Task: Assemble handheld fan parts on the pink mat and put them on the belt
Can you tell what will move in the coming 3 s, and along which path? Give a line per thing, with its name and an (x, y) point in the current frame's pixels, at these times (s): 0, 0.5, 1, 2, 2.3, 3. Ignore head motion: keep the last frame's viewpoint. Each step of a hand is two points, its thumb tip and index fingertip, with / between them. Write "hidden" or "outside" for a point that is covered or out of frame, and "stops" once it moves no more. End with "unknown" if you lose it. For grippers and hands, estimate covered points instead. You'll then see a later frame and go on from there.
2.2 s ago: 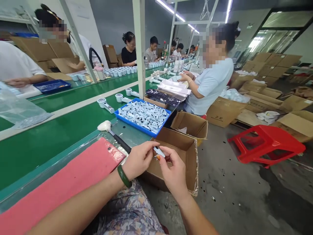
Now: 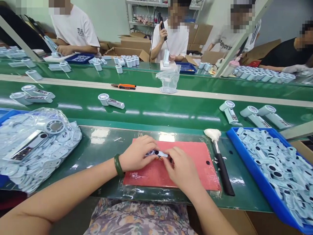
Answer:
light blue handheld fan: (150, 153) (160, 169) (156, 163) (165, 102) stops
light blue handheld fan: (111, 101) (111, 101) (111, 101) hidden hidden (161, 158)
small fan handle cover: (161, 154) (162, 169) (159, 163) hidden hidden hidden
small fan handle cover: hidden hidden hidden (204, 146) (195, 149) (170, 161)
left hand: (157, 156)/(159, 154) (159, 173)/(159, 165) (154, 165)/(159, 163) unknown
right hand: (164, 156)/(162, 157) (163, 171)/(157, 162) (161, 167)/(155, 158) (209, 149)/(204, 144) (191, 154)/(187, 149) (170, 160)/(170, 157)

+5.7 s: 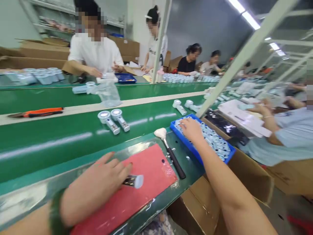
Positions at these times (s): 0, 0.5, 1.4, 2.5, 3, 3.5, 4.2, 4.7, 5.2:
light blue handheld fan: (130, 181) (120, 179) (128, 193) (93, 126) (104, 124) stops
light blue handheld fan: hidden outside outside hidden hidden hidden (105, 184) (110, 185) (117, 194)
small fan handle cover: hidden (128, 178) (131, 192) hidden hidden hidden hidden hidden hidden
small fan handle cover: hidden hidden hidden hidden hidden (140, 169) (119, 177) (119, 182) (120, 194)
left hand: (121, 178)/(130, 173) (128, 186)/(130, 174) (124, 198)/(129, 189) (83, 120)/(97, 122) unknown
right hand: (181, 126)/(178, 124) (134, 178)/(132, 179) (133, 197)/(127, 183) (176, 122)/(176, 123) unknown

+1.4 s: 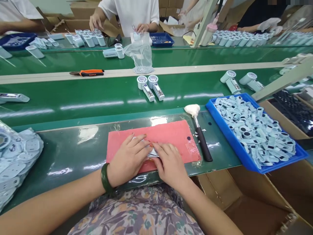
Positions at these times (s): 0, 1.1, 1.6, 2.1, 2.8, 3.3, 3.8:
light blue handheld fan: (151, 152) (126, 90) (135, 89) stops
light blue handheld fan: (13, 98) hidden hidden hidden (134, 138) (138, 141) (142, 150)
small fan handle cover: hidden hidden hidden (164, 137) (145, 138) (145, 141) (145, 150)
left hand: (148, 154)/(152, 150) (118, 81)/(129, 86) unknown
right hand: (155, 156)/(151, 145) (219, 98)/(218, 100) unknown

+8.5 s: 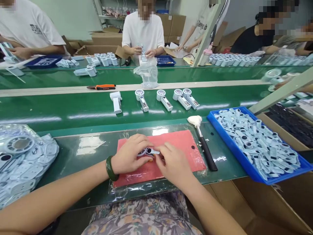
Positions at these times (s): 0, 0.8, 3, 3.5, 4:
light blue handheld fan: (144, 153) (152, 161) (108, 103) stops
light blue handheld fan: (116, 101) (116, 101) (137, 153) (141, 159) (144, 164)
small fan handle cover: (153, 151) (156, 161) hidden hidden hidden
left hand: (152, 157)/(154, 149) (149, 165)/(154, 161) (141, 157)/(142, 151) unknown
right hand: (159, 155)/(155, 153) (155, 165)/(150, 156) (147, 148)/(147, 149) unknown

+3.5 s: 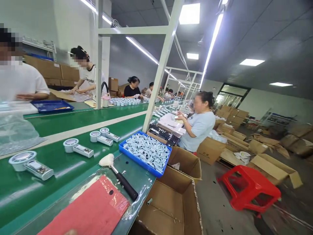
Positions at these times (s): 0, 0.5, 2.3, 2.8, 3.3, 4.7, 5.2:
shallow open cardboard box: (169, 206) (169, 206) (169, 196) outside outside (224, 233) (224, 233)
cardboard box with flaps: hidden hidden hidden (170, 188) (174, 191) (161, 204) (174, 204)

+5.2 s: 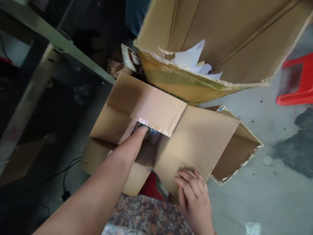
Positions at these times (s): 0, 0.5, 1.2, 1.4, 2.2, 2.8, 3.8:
cardboard box with flaps: (154, 134) (161, 137) (146, 133) stops
plastic bag of fan covers: (151, 131) (171, 161) hidden hidden (260, 197) (252, 194) (238, 185)
right hand: (182, 186)/(174, 180) (187, 190)/(179, 183) unknown

